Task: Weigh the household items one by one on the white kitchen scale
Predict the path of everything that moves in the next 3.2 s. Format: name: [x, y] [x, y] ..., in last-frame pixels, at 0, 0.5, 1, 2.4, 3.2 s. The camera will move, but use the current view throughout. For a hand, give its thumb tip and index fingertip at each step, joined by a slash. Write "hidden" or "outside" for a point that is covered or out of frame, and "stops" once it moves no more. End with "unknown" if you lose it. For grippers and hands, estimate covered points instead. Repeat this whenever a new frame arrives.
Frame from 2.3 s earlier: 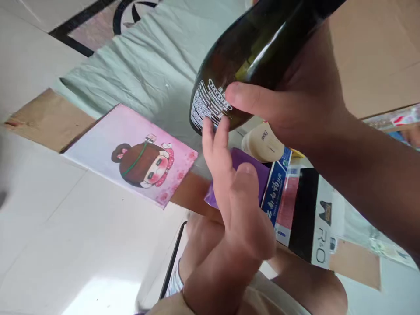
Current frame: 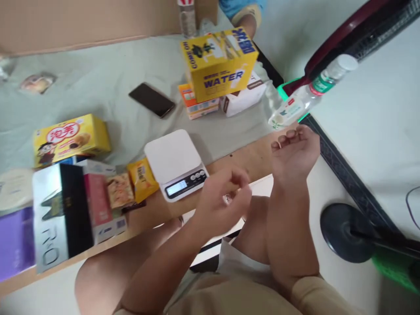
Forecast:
clear plastic bottle with green and red label: [307, 96] [307, 89] hidden [134, 143] [153, 136]
left hand: [250, 183]/[249, 187] [309, 112]/[294, 101] unknown
right hand: [302, 129]/[294, 133] [341, 138]/[332, 143] [265, 144]/[277, 123] [192, 160]/[192, 144] [186, 160]/[189, 144]

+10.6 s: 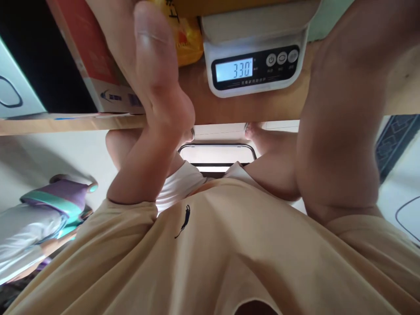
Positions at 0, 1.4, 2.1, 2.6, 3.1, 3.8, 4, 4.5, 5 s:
large yellow WATER box: [249, 5] outside hidden hidden hidden hidden hidden hidden hidden

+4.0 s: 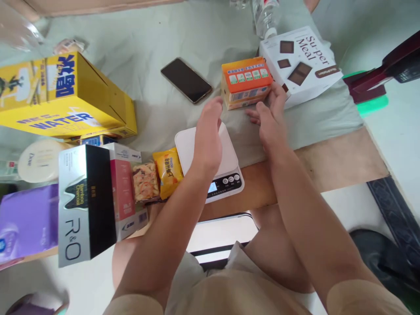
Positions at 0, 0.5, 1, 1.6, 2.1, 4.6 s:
orange soap box: [247, 82] [248, 88] [258, 74] [207, 140] [191, 147] [188, 153]
left hand: [213, 104]/[226, 101] [228, 63]/[236, 87] [220, 63]/[242, 85] [156, 179]/[178, 143] [144, 174]/[170, 150] unknown

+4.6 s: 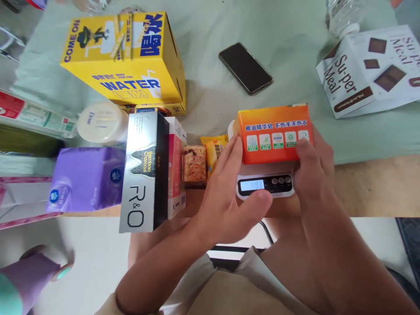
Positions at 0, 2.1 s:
orange soap box: [276, 135] [202, 109]

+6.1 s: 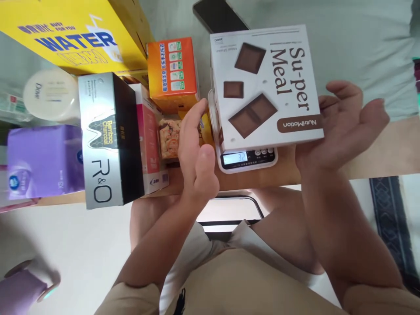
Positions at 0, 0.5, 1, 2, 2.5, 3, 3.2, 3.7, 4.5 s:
white Super Meal box: [266, 89] [265, 88] [265, 92] [283, 26] hidden outside stops
right hand: [369, 94]/[328, 88] [373, 95]/[332, 93] [344, 96]/[317, 98] [405, 58]/[347, 60] unknown

